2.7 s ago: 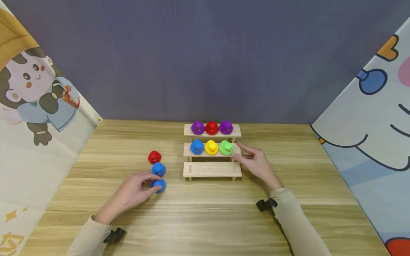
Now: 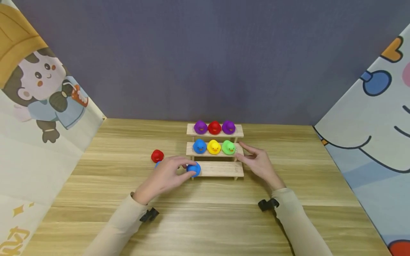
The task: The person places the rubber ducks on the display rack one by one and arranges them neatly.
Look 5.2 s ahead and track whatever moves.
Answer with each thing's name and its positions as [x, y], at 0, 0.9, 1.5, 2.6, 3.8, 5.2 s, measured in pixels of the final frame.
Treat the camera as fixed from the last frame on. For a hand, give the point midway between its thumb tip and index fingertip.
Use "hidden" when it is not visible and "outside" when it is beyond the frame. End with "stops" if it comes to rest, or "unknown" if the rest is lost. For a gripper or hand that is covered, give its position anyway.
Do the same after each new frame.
blue rubber duck: [193, 169] [213, 167] [220, 168] [228, 168] stops
left hand: [198, 171] [218, 168] [226, 169] [235, 169] [223, 168] [187, 164]

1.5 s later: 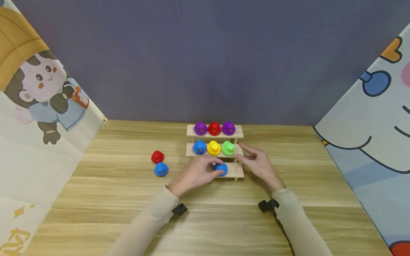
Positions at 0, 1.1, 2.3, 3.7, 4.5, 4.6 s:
left hand: [226, 170] [235, 169] [223, 169] [187, 165] [163, 168] [162, 169]

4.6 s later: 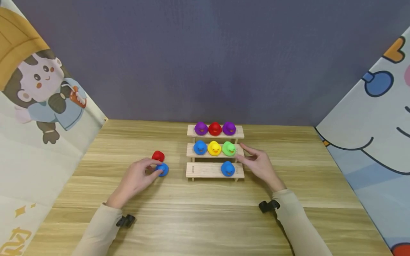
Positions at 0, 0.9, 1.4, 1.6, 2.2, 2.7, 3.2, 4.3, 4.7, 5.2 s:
blue rubber duck: [162, 169] [163, 169] [165, 166] [169, 166] [183, 168] [193, 169] [203, 169] [212, 168] stops
left hand: [162, 170] [163, 170] [165, 167] [169, 168] [184, 170] [195, 170] [205, 170] [216, 169] [216, 170] [212, 169]

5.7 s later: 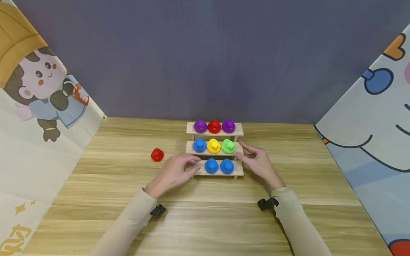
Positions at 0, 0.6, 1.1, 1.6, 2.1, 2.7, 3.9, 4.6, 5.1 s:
left hand: [202, 165] [190, 163] [177, 160] [163, 157] [158, 157] [158, 157] [159, 155] [162, 157] [166, 158]

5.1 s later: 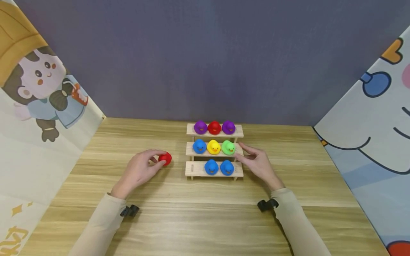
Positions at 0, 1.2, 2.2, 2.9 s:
red rubber duck: [165, 159] [182, 162] [197, 167] [199, 168]
left hand: [166, 159] [184, 164] [199, 169] [202, 168]

